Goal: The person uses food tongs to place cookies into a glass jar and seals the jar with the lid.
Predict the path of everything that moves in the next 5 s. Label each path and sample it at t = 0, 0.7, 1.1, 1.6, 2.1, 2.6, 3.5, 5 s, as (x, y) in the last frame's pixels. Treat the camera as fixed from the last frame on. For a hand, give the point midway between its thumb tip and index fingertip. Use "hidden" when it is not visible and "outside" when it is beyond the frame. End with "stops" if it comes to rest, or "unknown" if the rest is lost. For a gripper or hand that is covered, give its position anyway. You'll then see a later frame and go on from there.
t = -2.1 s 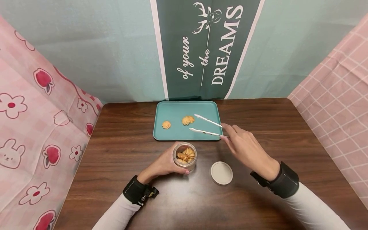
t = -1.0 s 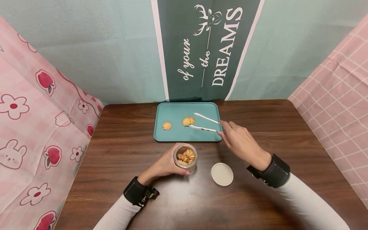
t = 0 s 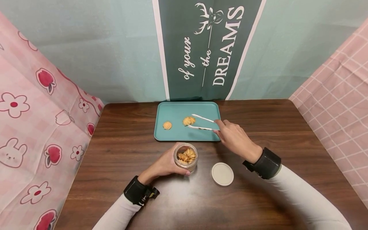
white food tongs: (207, 124) (205, 124) (203, 123) (201, 122) (199, 122) (199, 122) (198, 122) (198, 125)
right hand: (219, 127) (217, 126) (214, 125) (212, 124) (211, 124) stops

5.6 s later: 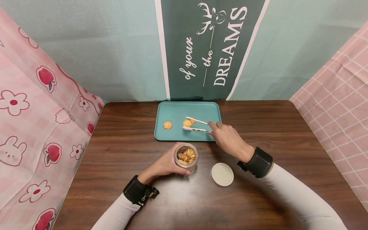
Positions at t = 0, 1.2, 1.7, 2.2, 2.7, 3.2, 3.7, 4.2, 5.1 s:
white food tongs: (200, 126) (201, 129) (203, 131) (204, 134) (205, 140) (206, 147) (205, 152) (206, 151) (210, 137)
golden swirl cookie: (187, 123) (187, 127) (187, 128) (187, 131) (187, 137) (188, 145) (187, 150) (183, 155) hidden
right hand: (212, 128) (216, 133) (218, 136) (220, 139) (220, 143) (223, 151) (222, 154) (222, 152) (226, 143)

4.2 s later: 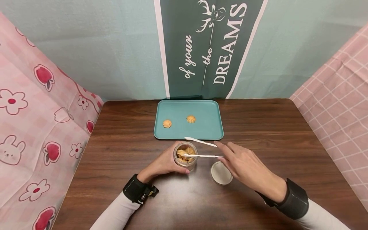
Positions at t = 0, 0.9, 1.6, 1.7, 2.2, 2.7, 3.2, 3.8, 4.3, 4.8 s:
white food tongs: (205, 150) (210, 136) (211, 128) (211, 128) (210, 126) (209, 125) (209, 123) (208, 122) stops
right hand: (221, 151) (225, 142) (225, 135) (226, 135) (224, 132) (223, 130) (221, 127) (219, 125) stops

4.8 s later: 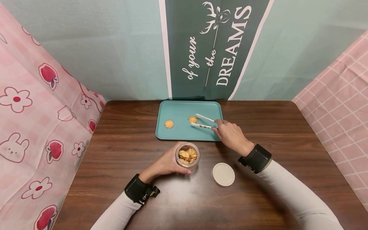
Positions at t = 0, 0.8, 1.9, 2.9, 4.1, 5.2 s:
right hand: (219, 126) (216, 126) (215, 126) (215, 127) (217, 133) (216, 133)

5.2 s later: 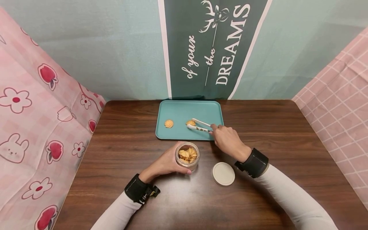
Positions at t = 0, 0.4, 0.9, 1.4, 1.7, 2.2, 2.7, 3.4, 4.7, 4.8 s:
white food tongs: (204, 127) (205, 127) (206, 126) (207, 126) (208, 126) (209, 129) (210, 132) (211, 143) stops
golden swirl cookie: (191, 123) (192, 123) (193, 122) (193, 121) (193, 121) (192, 123) (192, 126) (190, 136) hidden hidden
right hand: (216, 132) (217, 131) (218, 131) (220, 131) (222, 131) (223, 134) (225, 137) (228, 150) (226, 150) (225, 147)

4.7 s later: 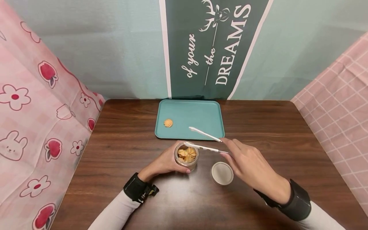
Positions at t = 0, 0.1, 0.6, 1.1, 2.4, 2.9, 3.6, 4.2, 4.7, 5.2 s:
white food tongs: (209, 142) (209, 140) (206, 130) (201, 125) (191, 125) (188, 125) (184, 126) (181, 125) stops
right hand: (226, 148) (225, 146) (220, 135) (215, 129) (202, 127) (200, 127) (195, 127) (192, 127) stops

